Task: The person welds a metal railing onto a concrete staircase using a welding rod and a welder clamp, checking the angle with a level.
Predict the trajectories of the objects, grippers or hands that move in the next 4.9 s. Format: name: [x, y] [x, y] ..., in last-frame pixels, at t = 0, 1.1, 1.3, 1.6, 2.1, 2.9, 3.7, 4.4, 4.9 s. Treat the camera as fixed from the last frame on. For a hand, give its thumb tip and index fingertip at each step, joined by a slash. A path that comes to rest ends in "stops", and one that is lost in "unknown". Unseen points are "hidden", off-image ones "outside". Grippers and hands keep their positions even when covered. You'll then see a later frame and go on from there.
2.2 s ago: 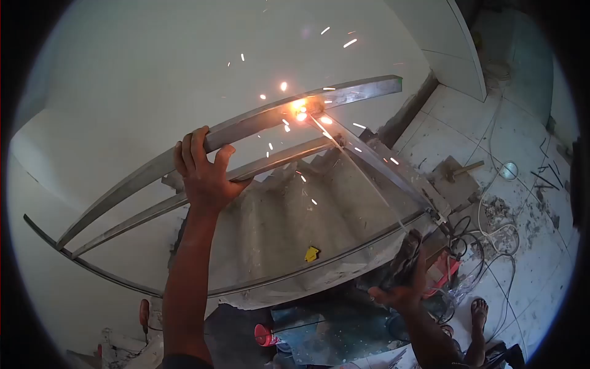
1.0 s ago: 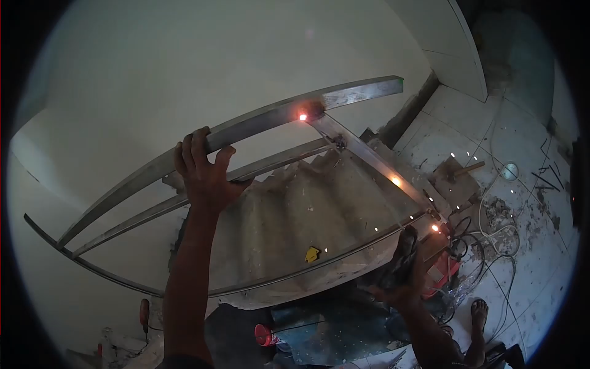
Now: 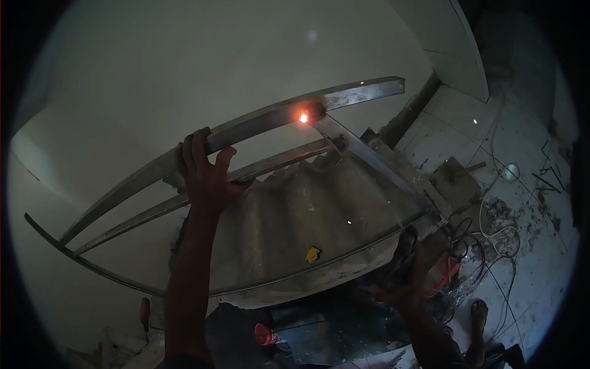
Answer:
black welder clamp with electrode: [404, 252] [402, 252] [401, 252] [412, 257] [476, 296] hidden [326, 328] [307, 235] [307, 203]
left hand: [255, 169]/[230, 148] [255, 169]/[231, 149] [252, 168]/[231, 147] [253, 167]/[230, 147] [245, 170]/[226, 145] [247, 169]/[226, 146] [350, 302]/[388, 302] [308, 235]/[332, 223] [322, 201]/[336, 206]
right hand: [365, 291]/[414, 240] [364, 288]/[410, 238] [362, 288]/[410, 237] [369, 295]/[416, 246] [450, 312]/[480, 285] unknown

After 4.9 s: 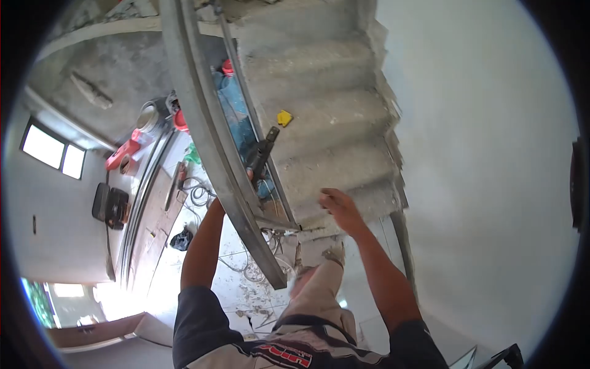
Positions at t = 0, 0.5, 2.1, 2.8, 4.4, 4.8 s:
black welder clamp with electrode: [264, 153] [312, 151] [376, 213] [358, 239] stops
left hand: [249, 173]/[257, 177] [184, 177]/[194, 176] [279, 256]/[273, 260] [275, 249]/[273, 262] [245, 276]/[238, 260] [241, 281]/[233, 271]
right hand: [322, 199]/[321, 193] [305, 160]/[304, 160] [376, 241]/[371, 209] [370, 265]/[348, 234] [367, 268]/[340, 236] [365, 271]/[348, 234]

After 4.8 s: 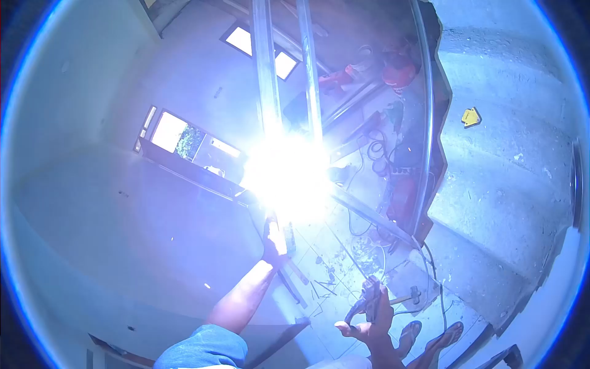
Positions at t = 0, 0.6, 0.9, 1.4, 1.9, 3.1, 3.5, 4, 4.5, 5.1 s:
black welder clamp with electrode: [370, 298] [370, 299] [370, 298] [372, 298] [348, 312] [489, 288] [489, 287] [463, 303] [373, 339] [416, 313]
left hand: [268, 216]/[279, 206] [267, 211]/[287, 202] [267, 213]/[288, 203] [267, 213]/[290, 202] [266, 217]/[279, 204] [291, 219]/[290, 221] [289, 224]/[286, 221] [299, 227]/[295, 220] [288, 239]/[295, 228] [299, 235]/[298, 231]
right hand: [333, 326]/[377, 283] [335, 326]/[370, 280] [336, 326]/[371, 280] [336, 326]/[372, 281] [331, 330]/[366, 293] [486, 283]/[492, 285] [486, 280]/[492, 283] [467, 288]/[470, 296] [396, 319]/[403, 327] [396, 309]/[412, 315]

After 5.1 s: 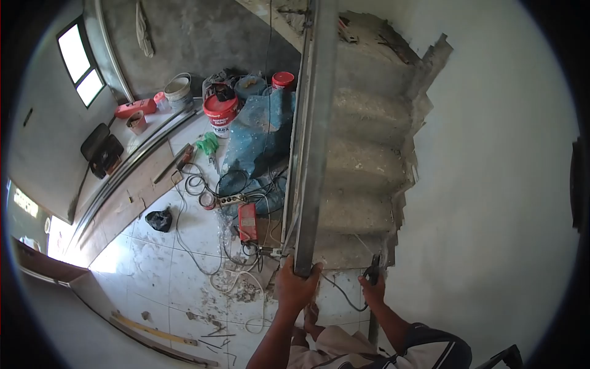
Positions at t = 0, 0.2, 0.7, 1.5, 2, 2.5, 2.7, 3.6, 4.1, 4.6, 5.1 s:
black welder clamp with electrode: [373, 269] [375, 264] [383, 253] [418, 230] [425, 177] [413, 155] [404, 153] [408, 143] [411, 170] [422, 222] [443, 274]
thin welding rod: hidden hidden hidden hidden hidden hidden hidden [384, 54] [417, 54] [395, 217] [397, 265]
left hand: [318, 267]/[304, 268] [320, 267]/[306, 268] [319, 265]/[307, 270] [315, 265]/[304, 270] [309, 270]/[301, 274] [392, 116]/[387, 109] [396, 76]/[394, 72] [382, 60]/[385, 59] [419, 54]/[418, 53] [396, 212]/[384, 204] [402, 259]/[392, 244]
right hand: [360, 278]/[370, 274] [363, 271]/[369, 269] [372, 260]/[379, 258] [417, 222]/[413, 228] [424, 174]/[421, 179] [414, 154]/[408, 158] [402, 152]/[403, 152] [406, 148]/[405, 141] [406, 166]/[407, 166] [422, 225]/[423, 217] [438, 277]/[440, 267]

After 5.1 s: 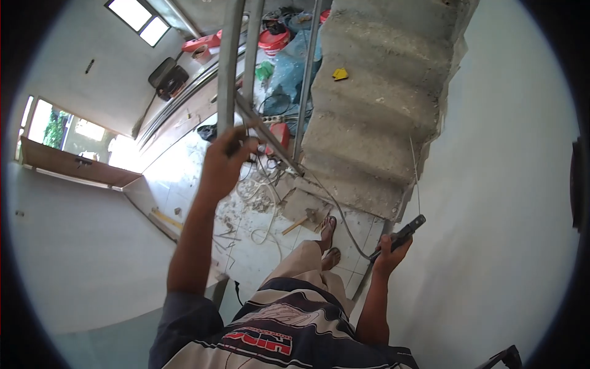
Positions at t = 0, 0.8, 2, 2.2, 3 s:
black welder clamp with electrode: [400, 236] [333, 228] [283, 208] [281, 202] [279, 197]
thin welding rod: [253, 148] [246, 66] [251, 50] stops
left hand: [253, 141]/[255, 126] [266, 36]/[265, 21] [260, 36]/[267, 15] stops
right hand: [387, 233]/[403, 227] [323, 226]/[338, 223] [263, 226]/[290, 198] [259, 221]/[290, 190] [254, 218]/[290, 184]

